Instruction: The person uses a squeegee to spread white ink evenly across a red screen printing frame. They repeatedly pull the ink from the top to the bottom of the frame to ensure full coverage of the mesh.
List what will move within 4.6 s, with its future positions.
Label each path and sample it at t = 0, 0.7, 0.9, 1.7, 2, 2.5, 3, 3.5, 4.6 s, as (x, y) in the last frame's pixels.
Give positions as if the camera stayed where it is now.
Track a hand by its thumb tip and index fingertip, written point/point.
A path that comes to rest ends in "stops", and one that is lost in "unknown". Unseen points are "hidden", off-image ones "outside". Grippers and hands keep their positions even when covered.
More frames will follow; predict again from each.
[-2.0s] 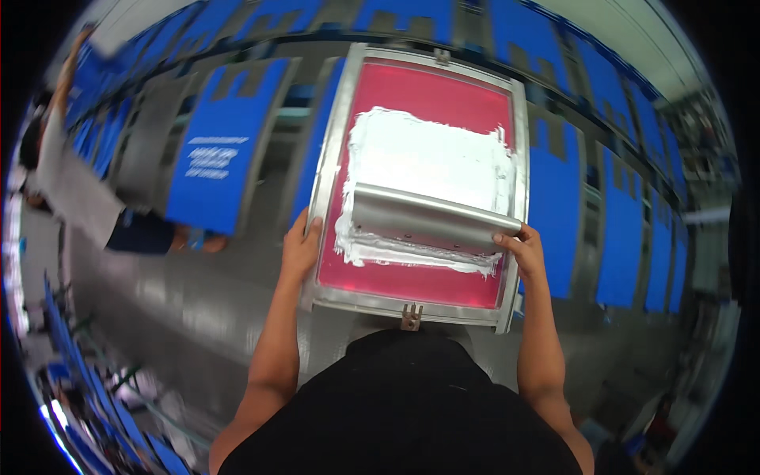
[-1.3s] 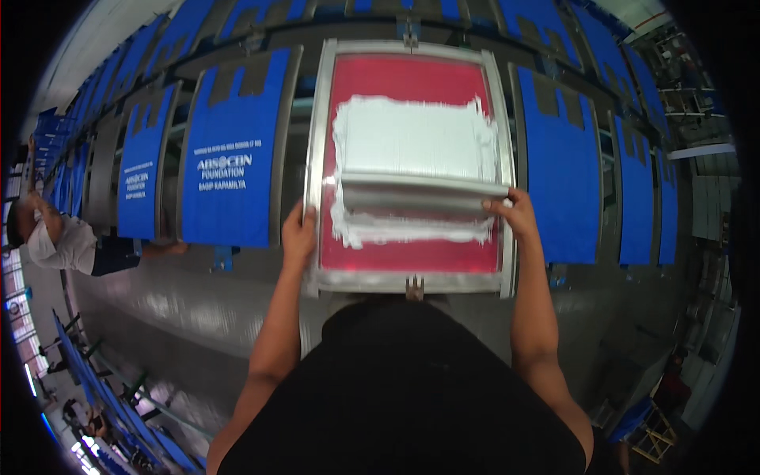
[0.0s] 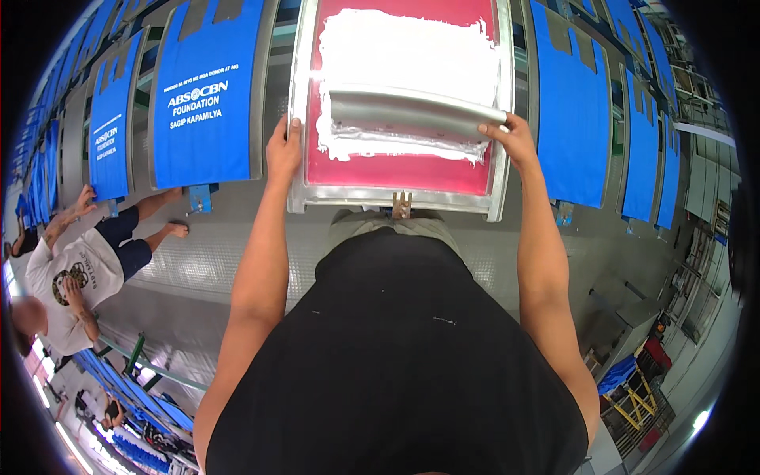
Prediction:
metal squeegee: (416, 115) (407, 56) (408, 117) (412, 52) (411, 173) (408, 118) (413, 55) (416, 47) (407, 27)
left hand: (297, 121)/(286, 115) (347, 78)/(352, 54) (346, 136)/(353, 112) (357, 64)/(353, 53) (347, 170)/(355, 153) (347, 124)/(347, 106) (360, 66)/(351, 56) (362, 55)/(356, 46) (396, 228)/(383, 235)
right hand: (481, 133)/(484, 121) (472, 81)/(464, 68) (475, 137)/(466, 120) (473, 79)/(466, 68) (477, 177)/(464, 158) (481, 134)/(469, 118) (478, 84)/(465, 72) (475, 74)/(464, 60) (476, 38)/(458, 24)

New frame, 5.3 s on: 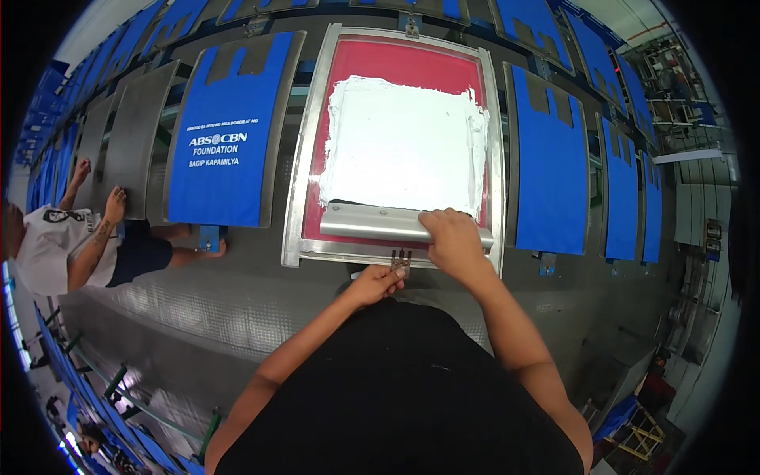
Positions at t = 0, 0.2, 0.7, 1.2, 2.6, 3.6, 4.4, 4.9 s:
red screen printing frame: (401, 139) (401, 137) (397, 144) (511, 160) (385, 192) (396, 157) stops
metal squeegee: (405, 224) (408, 205) (409, 174) (537, 203) (372, 253) (408, 175) (404, 111) (401, 141)
left hand: (403, 269)/(399, 287) (403, 267)/(395, 285) (304, 181)/(297, 180) (442, 203)/(422, 189) (293, 253)/(288, 244) (353, 183)/(360, 165) (362, 114)/(362, 104) (352, 147)/(360, 134)
right hand: (440, 231)/(426, 212) (455, 222)/(446, 198) (470, 187)/(472, 177) (587, 224)/(587, 214) (421, 259)/(426, 248) (463, 192)/(457, 177) (453, 126)/(447, 116) (452, 158)/(444, 145)

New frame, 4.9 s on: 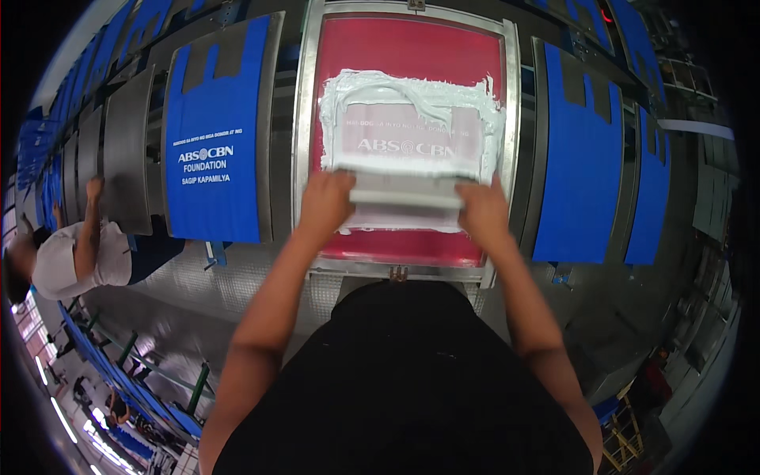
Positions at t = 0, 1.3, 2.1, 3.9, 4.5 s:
red screen printing frame: (408, 138) (408, 138) (408, 138) (418, 269) (375, 189)
metal squeegee: (405, 191) (411, 159) (397, 128) (435, 412) (343, 278)
left hand: (345, 203)/(353, 185) (353, 170)/(350, 154) (333, 154)/(304, 124) (318, 418)/(305, 403) (246, 281)/(243, 264)
right hand: (469, 210)/(461, 193) (478, 180)/(467, 162) (501, 148)/(479, 118) (492, 420)/(497, 405) (402, 304)/(410, 287)

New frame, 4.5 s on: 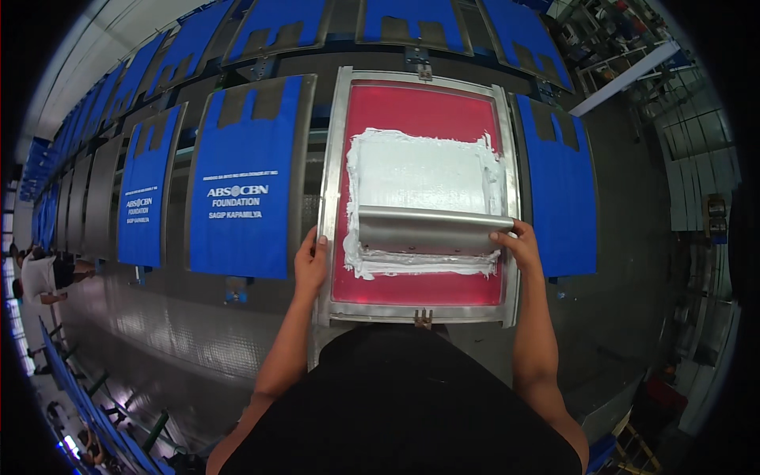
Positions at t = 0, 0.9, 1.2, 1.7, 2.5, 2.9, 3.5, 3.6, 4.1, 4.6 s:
red screen printing frame: (422, 194) (429, 175) stops
metal squeegee: (433, 229) (449, 206) (449, 200) (459, 225) (476, 216) (459, 239) (474, 212) (469, 194) (472, 210) (471, 185)
left hand: (325, 240)/(319, 228) (352, 212)/(342, 206) (351, 206)/(342, 201) (405, 215)/(400, 195) (425, 225)/(430, 208) (414, 245)/(420, 229) (424, 214)/(430, 199) (423, 199)/(428, 188) (421, 203)/(427, 192) (421, 184)/(424, 173)
right hand: (495, 237)/(496, 225) (502, 210)/(502, 201) (504, 204)/(503, 195) (518, 232)/(515, 217) (523, 223)/(516, 208) (505, 244)/(498, 228) (519, 215)/(508, 202) (513, 209)/(505, 192) (519, 212)/(507, 200) (521, 195)/(508, 184)

